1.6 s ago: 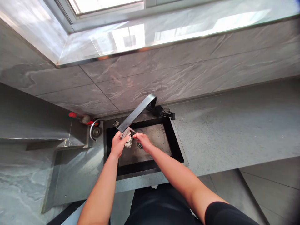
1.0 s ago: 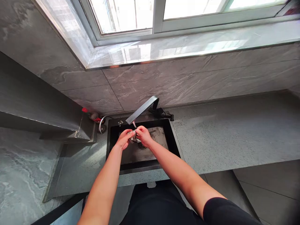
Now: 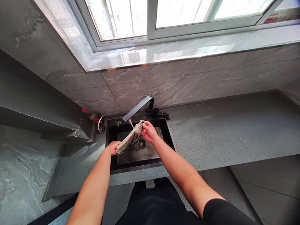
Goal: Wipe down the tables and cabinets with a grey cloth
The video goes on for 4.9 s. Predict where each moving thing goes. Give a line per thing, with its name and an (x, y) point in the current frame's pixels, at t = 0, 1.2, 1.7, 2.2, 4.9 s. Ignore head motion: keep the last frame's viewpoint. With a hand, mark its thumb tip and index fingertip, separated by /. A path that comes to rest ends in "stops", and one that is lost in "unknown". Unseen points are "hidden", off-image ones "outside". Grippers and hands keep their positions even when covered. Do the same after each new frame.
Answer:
grey cloth with dark trim: (130, 139) (131, 135) (130, 133) (130, 132) (135, 137)
left hand: (127, 141)/(125, 140) (128, 131)/(125, 126) (120, 126)/(119, 125) (122, 134)/(121, 132) (125, 133)/(127, 137)
right hand: (141, 123)/(145, 125) (137, 129)/(136, 133) (140, 138)/(140, 131) (137, 129)/(138, 125) (142, 126)/(144, 129)

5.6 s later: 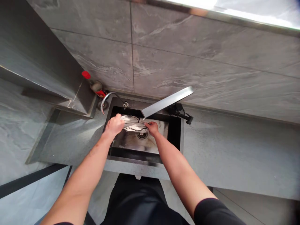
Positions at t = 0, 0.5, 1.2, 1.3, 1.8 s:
left hand: (121, 121)/(121, 118) (131, 120)/(134, 117) (133, 121)/(134, 118) (132, 122)/(133, 120) (142, 125)/(138, 118)
right hand: (144, 123)/(147, 123) (140, 123)/(139, 122) (135, 124)/(136, 121) (140, 122)/(140, 120) (140, 126)/(136, 127)

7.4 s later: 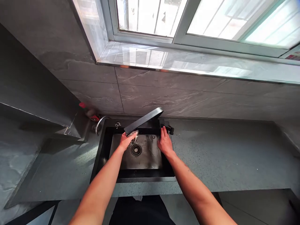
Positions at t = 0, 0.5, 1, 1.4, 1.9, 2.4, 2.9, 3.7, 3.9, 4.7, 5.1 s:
grey cloth with dark trim: (133, 137) (135, 144) (141, 151) (137, 161) (139, 168) (152, 189) (159, 221) (163, 212) (160, 207) (152, 186) (136, 173)
left hand: (136, 134)/(134, 132) (131, 151)/(133, 148) (122, 159)/(129, 153) (130, 168)/(134, 164) (118, 177)/(122, 169) (146, 181)/(136, 149) (175, 208)/(154, 176) (170, 207)/(149, 149) (172, 198)/(161, 161) (202, 163)/(200, 152) unknown
right hand: (161, 140)/(162, 128) (139, 148)/(136, 143) (154, 155)/(154, 154) (141, 167)/(142, 160) (155, 167)/(159, 163) (151, 177)/(158, 156) (179, 212)/(163, 176) (174, 179)/(166, 160) (160, 166)/(165, 157) (132, 190)/(135, 143) unknown

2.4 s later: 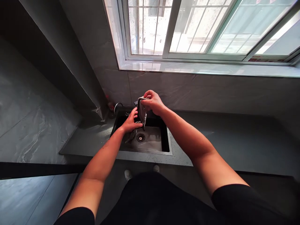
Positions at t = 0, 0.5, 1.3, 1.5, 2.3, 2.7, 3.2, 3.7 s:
grey cloth with dark trim: (142, 112) (143, 117) (144, 110) (144, 112) (141, 106) (137, 116) (132, 126) (138, 120)
left hand: (142, 124)/(138, 109) (146, 103)/(142, 101) (143, 97)/(138, 82) (145, 100)/(143, 93) (148, 79)/(147, 76) unknown
right hand: (141, 103)/(144, 98) (148, 105)/(144, 99) (144, 90)/(144, 90) (142, 91)/(145, 91) (134, 115)/(136, 100) unknown

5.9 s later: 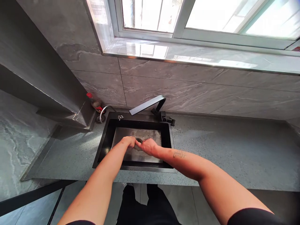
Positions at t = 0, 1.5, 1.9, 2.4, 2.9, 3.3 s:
grey cloth with dark trim: (138, 143) (140, 148) (148, 146) (141, 143) (138, 147) (142, 148)
left hand: (130, 148)/(134, 146) (135, 148)/(136, 136) (135, 141)/(141, 138) (134, 144)/(137, 142) (132, 153)/(137, 148) (135, 147)/(133, 137)
right hand: (144, 146)/(136, 141) (142, 156)/(137, 143) (151, 144)/(144, 153) (145, 152)/(141, 145) (145, 151)/(135, 143) (141, 153)/(138, 143)

